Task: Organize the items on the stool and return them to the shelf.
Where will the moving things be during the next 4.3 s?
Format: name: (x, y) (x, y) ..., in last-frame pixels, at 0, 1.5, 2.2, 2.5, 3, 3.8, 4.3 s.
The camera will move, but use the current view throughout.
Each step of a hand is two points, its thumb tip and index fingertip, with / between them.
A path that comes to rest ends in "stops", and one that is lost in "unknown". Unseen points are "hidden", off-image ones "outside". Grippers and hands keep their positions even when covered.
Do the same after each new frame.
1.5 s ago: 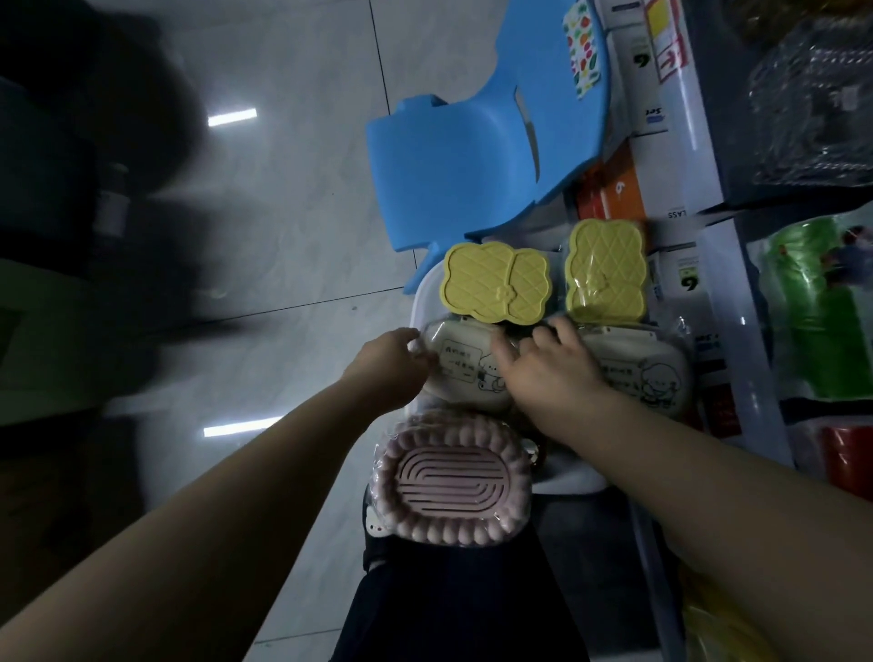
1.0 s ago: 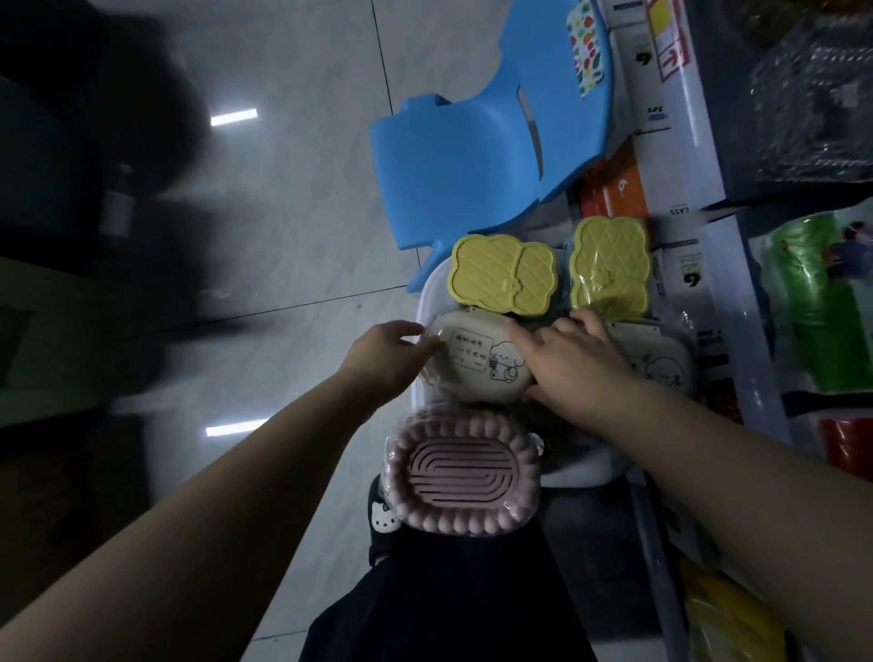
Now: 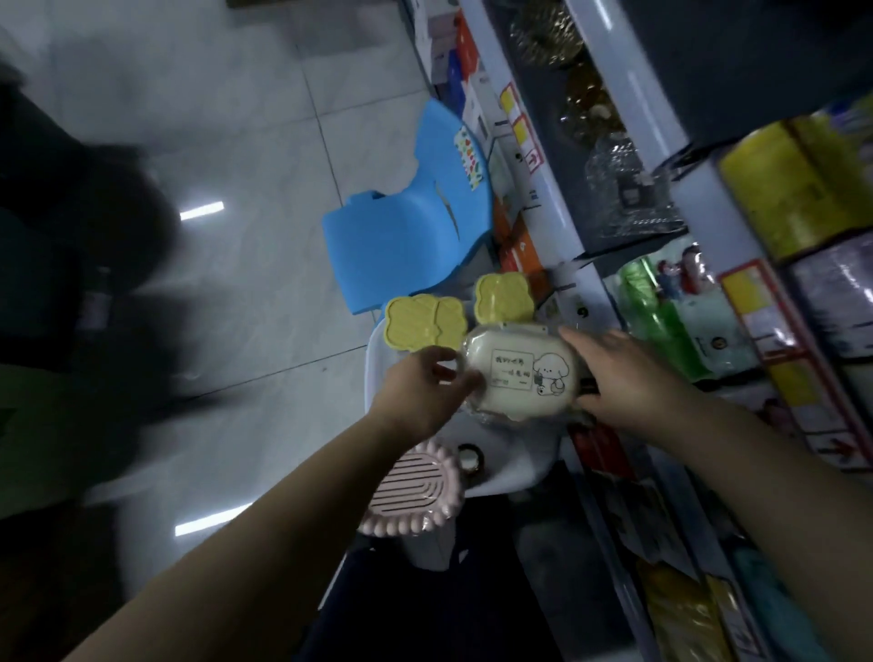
pink scalloped soap dish: (413, 489) (413, 489) (413, 489) (413, 489) (413, 489) (409, 467) (400, 407)
yellow quilted soap box: (503, 299) (506, 307) (431, 308) (420, 319) stops
left hand: (483, 371)/(462, 355) (493, 288)/(487, 258) (414, 323)/(387, 326) (401, 331)/(380, 334) (395, 386)/(389, 360) (366, 499)/(349, 447) (335, 441)/(325, 327)
right hand: (571, 399)/(553, 323) (521, 334)/(540, 329) (447, 273)/(445, 266) (443, 291)/(441, 279) (559, 367)/(562, 344) (447, 490)/(456, 448) (442, 463)/(485, 381)

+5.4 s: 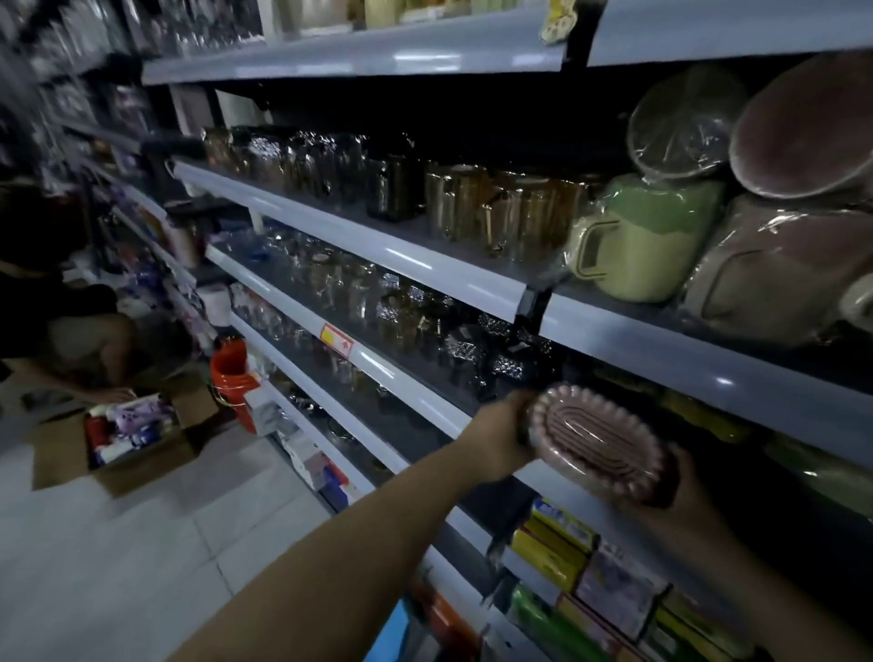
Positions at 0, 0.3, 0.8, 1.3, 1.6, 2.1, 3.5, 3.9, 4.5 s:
pink scalloped soap dish: (596, 441) (604, 430) (599, 439) (584, 458) stops
pink scalloped soap dish: outside outside outside outside outside outside (529, 478) (608, 418) (600, 423)
left hand: (540, 449)/(533, 398) (569, 433)/(556, 419) (550, 444)/(541, 434) (384, 490)/(373, 448) outside outside (471, 508)/(480, 455) (554, 426)/(568, 409) (568, 422)/(553, 404)
right hand: (610, 495)/(643, 440) (616, 474)/(646, 436) (617, 466)/(626, 454) (462, 503)/(460, 455) (372, 651)/(359, 597) outside (545, 542)/(577, 465) (615, 456)/(652, 410) (615, 460)/(655, 420)

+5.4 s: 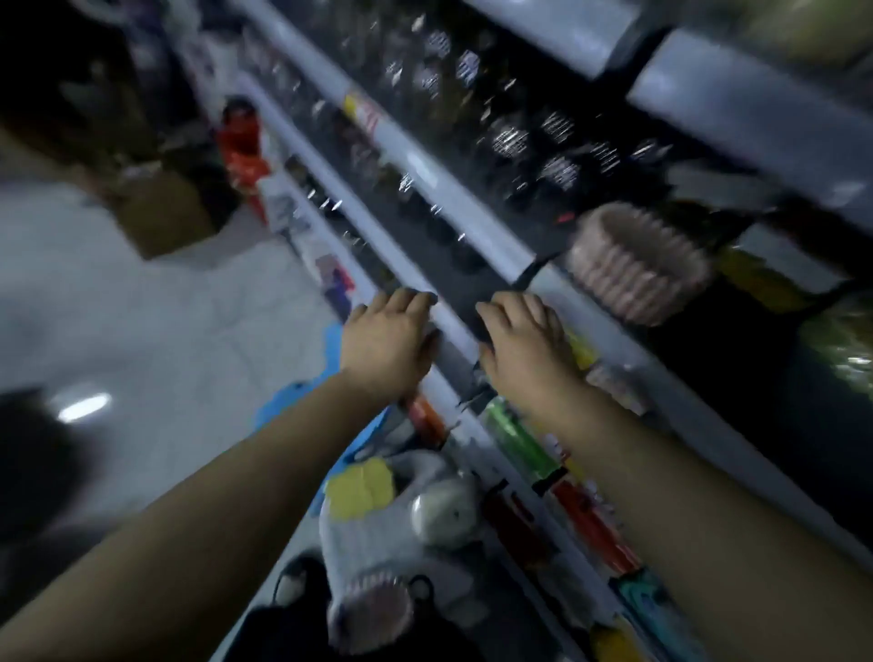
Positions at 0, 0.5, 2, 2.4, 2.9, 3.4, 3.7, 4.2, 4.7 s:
pink scalloped soap dish: (371, 613) (371, 613) (612, 253) (682, 220) (661, 224) stops
left hand: (434, 335)/(428, 302) (330, 628)/(318, 588) (537, 285)/(544, 208) (618, 222)/(653, 177) (612, 211)/(646, 179) (616, 212)/(649, 174) (595, 219)/(618, 171) (483, 412)/(481, 382) (430, 567)/(404, 505)
right hand: (488, 352)/(489, 317) (401, 593)/(388, 570) (606, 315)/(692, 248) (683, 252)/(736, 224) (672, 259)/(723, 234) (683, 258)/(739, 223) (691, 270)/(741, 226) (530, 436)/(530, 405) (467, 538)/(464, 480)

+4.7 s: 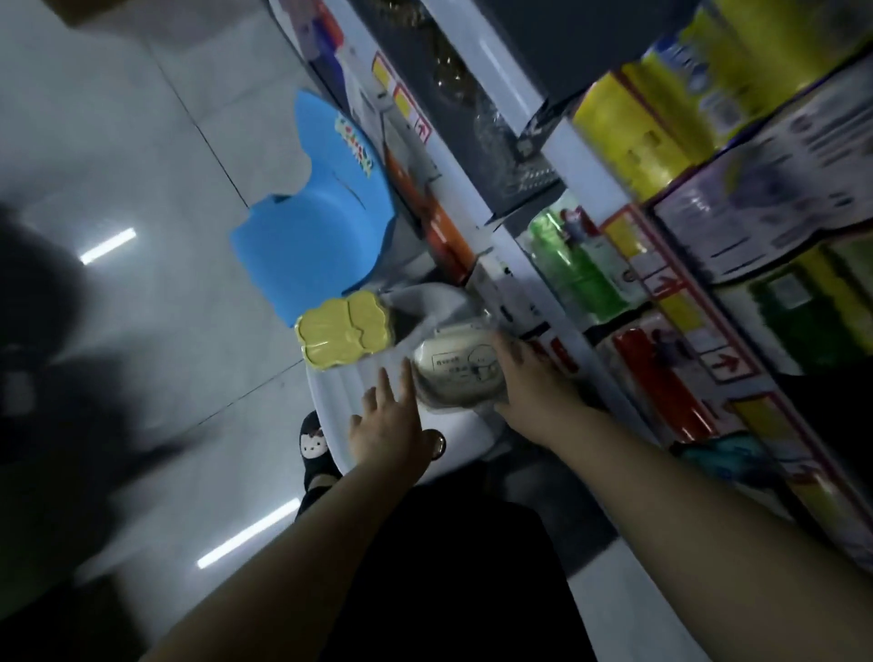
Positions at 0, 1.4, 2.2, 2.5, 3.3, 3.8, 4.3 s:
cream soap box with cartoon dog: hidden (478, 385) (478, 385) (478, 385) (460, 355) (443, 269) hidden

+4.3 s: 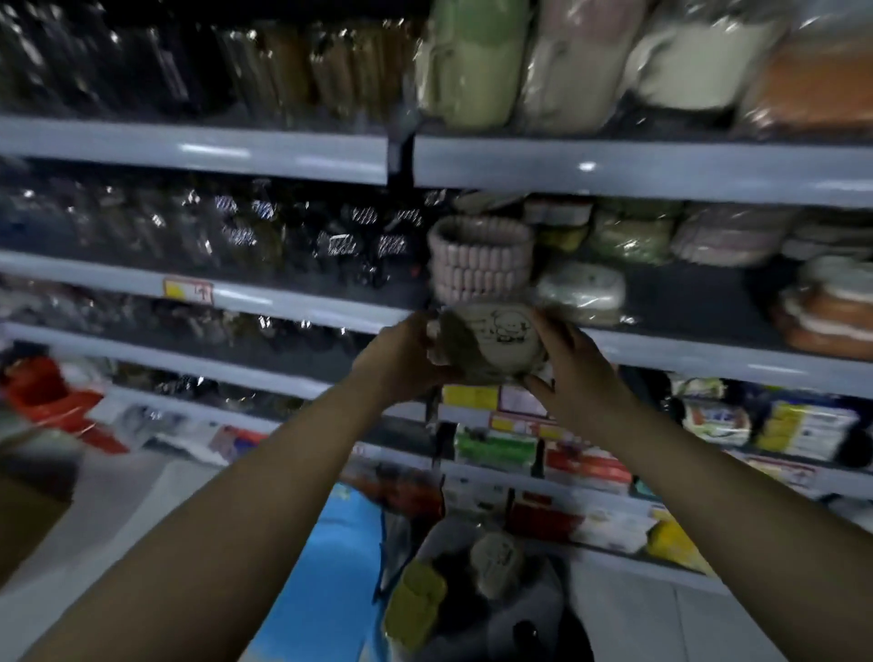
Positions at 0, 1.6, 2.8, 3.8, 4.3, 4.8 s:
cream soap box with cartoon dog: (490, 340) (594, 258) hidden (589, 275) stops
cream soap box with cartoon dog: (495, 562) (495, 562) (493, 557) (522, 385) (624, 232) (600, 239)
left hand: (467, 382)/(442, 320) (562, 278)/(551, 234) (507, 600)/(459, 584) (505, 425)/(466, 371) (592, 260)/(573, 203) (574, 257)/(550, 223)
right hand: (515, 372)/(531, 300) (610, 300)/(632, 235) (522, 544)/(486, 521) (542, 424)/(549, 342) (639, 266)/(671, 195) (620, 263)/(639, 210)

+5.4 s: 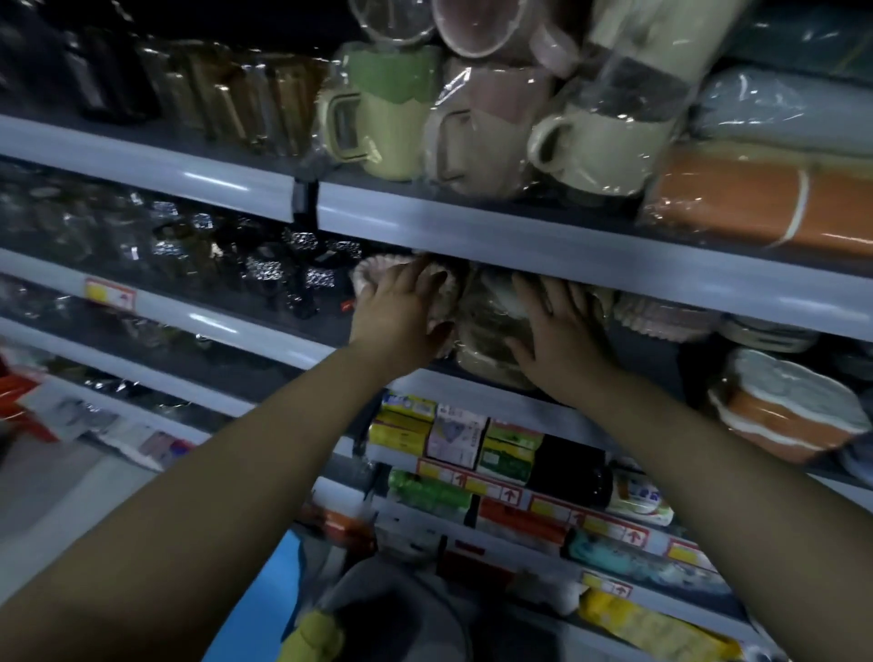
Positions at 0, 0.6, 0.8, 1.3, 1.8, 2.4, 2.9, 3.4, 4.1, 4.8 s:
yellow quilted soap box: (312, 637) (312, 637) (312, 637) (299, 654) (255, 515) (534, 384) (637, 370) (623, 379) (612, 379) (612, 379)
left hand: (452, 320)/(440, 262) (231, 570)/(209, 538) (248, 660)/(219, 634) outside (240, 555)/(206, 516) (510, 416)/(489, 346) (608, 385)/(611, 369) (591, 402)/(595, 366) (318, 534)/(314, 515) outside
right hand: (508, 334)/(517, 267) (289, 525)/(265, 499) (302, 594)/(274, 575) (330, 645)/(299, 601) (284, 538)/(286, 462) (549, 440)/(584, 370) (661, 409)/(679, 359) (643, 414)/(651, 359) (392, 520)/(377, 478) (363, 630)/(321, 607)

